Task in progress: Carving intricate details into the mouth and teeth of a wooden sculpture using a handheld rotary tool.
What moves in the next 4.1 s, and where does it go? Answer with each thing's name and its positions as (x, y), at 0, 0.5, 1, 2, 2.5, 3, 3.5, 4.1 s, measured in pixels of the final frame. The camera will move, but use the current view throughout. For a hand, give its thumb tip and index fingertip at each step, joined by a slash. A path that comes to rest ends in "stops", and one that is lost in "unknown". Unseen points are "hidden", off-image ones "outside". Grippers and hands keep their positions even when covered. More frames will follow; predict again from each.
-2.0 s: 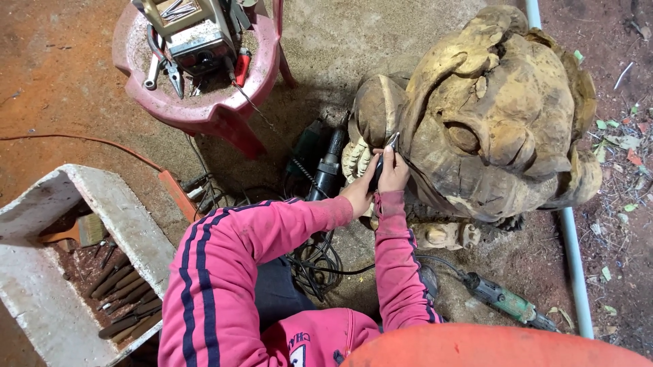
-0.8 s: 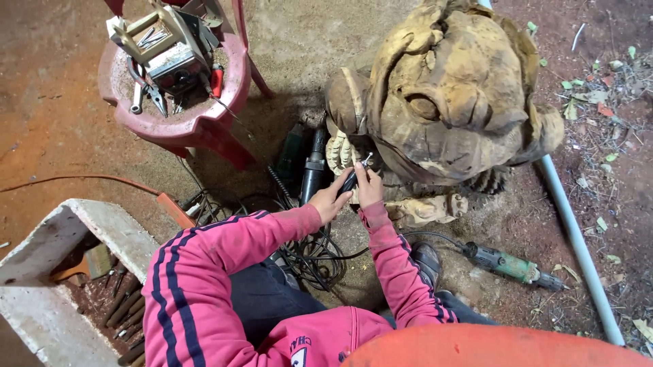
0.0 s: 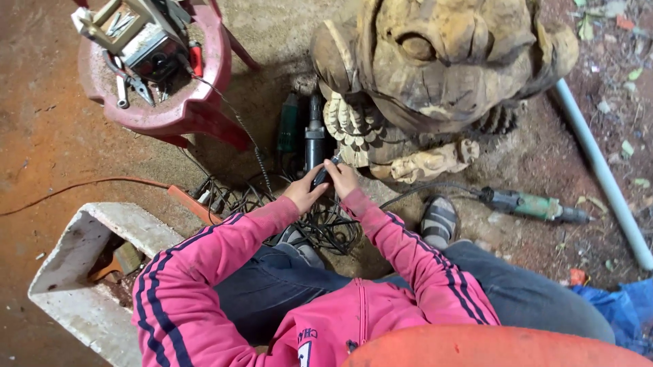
small black rotary carving handpiece: (322, 175) (340, 179) (384, 149) stops
left hand: (329, 186)/(325, 166) (348, 183)/(343, 171) (387, 154)/(384, 142) (381, 151)/(377, 140) (385, 147)/(381, 137) stops
right hand: (325, 163)/(327, 177) (336, 166)/(339, 180) (382, 134)/(389, 149) (379, 134)/(385, 147) stops

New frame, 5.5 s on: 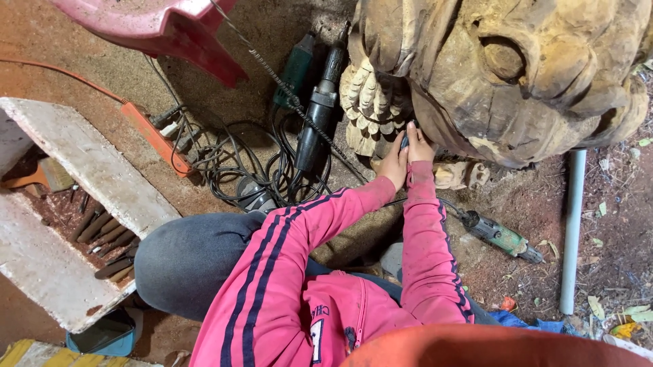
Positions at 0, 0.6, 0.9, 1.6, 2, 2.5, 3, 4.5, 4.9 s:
small black rotary carving handpiece: (405, 142) (405, 142) (409, 139) (406, 144) (406, 146) (405, 146) (393, 156) (374, 145) (368, 144)
left hand: (408, 147)/(406, 128) (406, 147)/(404, 129) (409, 144)/(408, 126) (408, 151)/(405, 132) (409, 153)/(406, 134) (409, 155)/(406, 136) (401, 159)/(396, 143) (381, 153)/(376, 137) (376, 149)/(370, 135)
right hand: (409, 125)/(407, 136) (407, 123)/(405, 132) (411, 120)/(416, 128) (410, 125)/(406, 137) (409, 127)/(406, 136) (407, 128)/(405, 138) (391, 139)/(393, 151) (379, 127)/(377, 133) (369, 127)/(366, 135)

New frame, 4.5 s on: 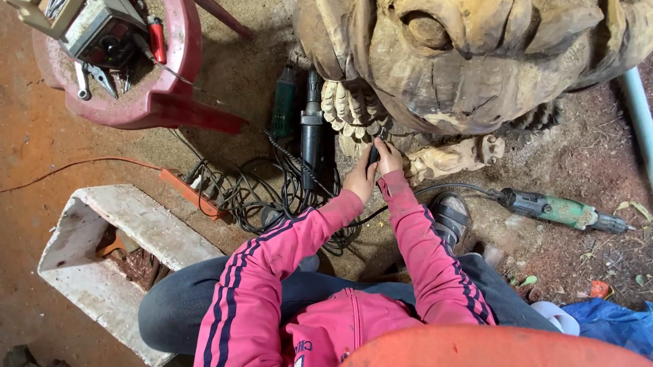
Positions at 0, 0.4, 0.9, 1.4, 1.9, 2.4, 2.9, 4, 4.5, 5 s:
small black rotary carving handpiece: (373, 155) (370, 154) (367, 156) (364, 156) (364, 157) (362, 159) (361, 159) (317, 187) (339, 174) (330, 177)
right hand: (376, 135)/(381, 140) (370, 136)/(373, 144) (369, 139)/(367, 148) (370, 138)/(365, 152) (370, 139)/(366, 150) (363, 142)/(364, 148) (361, 142)/(362, 150) (325, 154)/(322, 164) (335, 146)/(339, 160) (340, 147)/(336, 155)

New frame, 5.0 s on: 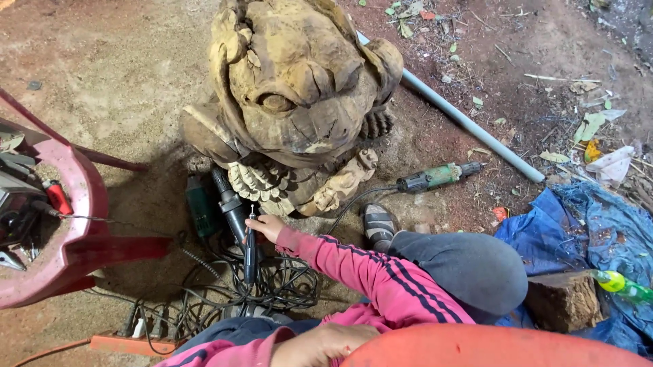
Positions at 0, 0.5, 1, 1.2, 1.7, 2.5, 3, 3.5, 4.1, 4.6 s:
small black rotary carving handpiece: (250, 251) (247, 254) (245, 254) (244, 251) (241, 243) (238, 258) (232, 248) (241, 244) (255, 235) (258, 230)
left hand: outside (339, 309)/(341, 313) (330, 291)/(332, 291) (307, 259)/(309, 259) (277, 245)/(281, 247) (232, 234)/(227, 225) (239, 255)/(219, 241) (248, 248)/(233, 231) (263, 244)/(248, 221) (267, 238)/(251, 216)
right hand: (245, 223)/(246, 231) (243, 224)/(244, 234) (241, 224)/(242, 234) (241, 226)/(241, 232) (238, 228)/(239, 238) (232, 223)/(239, 231) (229, 222)/(234, 230) (234, 225)/(242, 233) (248, 214)/(253, 224) (250, 210)/(260, 221)

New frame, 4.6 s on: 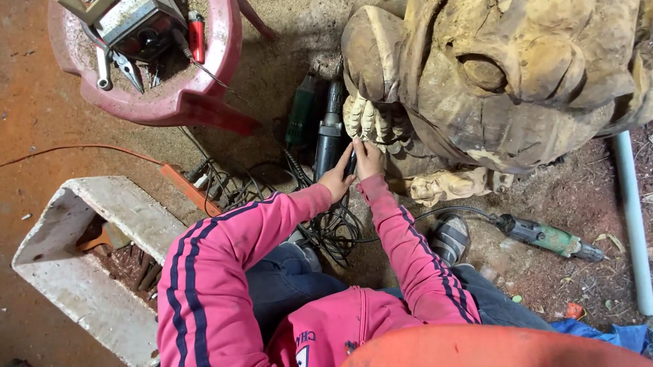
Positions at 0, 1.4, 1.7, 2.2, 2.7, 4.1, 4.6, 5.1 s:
small black rotary carving handpiece: (351, 163) (358, 158) (352, 167) (371, 169) (362, 162) (356, 167) (340, 168) (339, 169)
left hand: (356, 177)/(353, 144) (368, 168)/(361, 133) (363, 177)/(354, 139) (367, 182)/(367, 140) (371, 175)/(365, 128) (362, 185)/(359, 136) (344, 184)/(338, 139) (349, 184)/(339, 138)
right hand: (356, 139)/(356, 154) (359, 134)/(357, 144) (359, 143)/(358, 156) (389, 156)/(386, 171) (533, 272)/(553, 236) outside outside (459, 309)/(446, 299)

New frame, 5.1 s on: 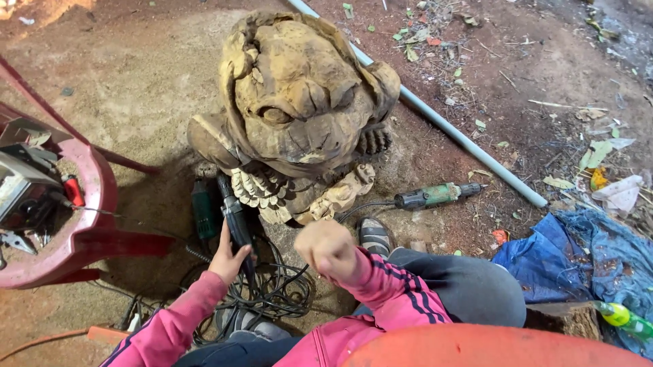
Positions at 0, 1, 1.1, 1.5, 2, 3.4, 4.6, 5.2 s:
small black rotary carving handpiece: (240, 238) (258, 199) (258, 196) (259, 193) (262, 194) (264, 194) (260, 188) (256, 191)
left hand: (253, 244)/(229, 215) (271, 202)/(242, 180) (269, 198)/(242, 175) (271, 194)/(241, 172) (273, 197)/(243, 173) (275, 197)/(246, 175) (274, 190)/(245, 167) (270, 194)/(243, 171)
right hand: (319, 260)/(327, 268) (248, 181)/(252, 184) (247, 178)/(252, 181) (252, 178)/(259, 180) (256, 178)/(262, 180) (256, 177)/(261, 179) (248, 169)/(252, 171) (245, 173)/(249, 177)

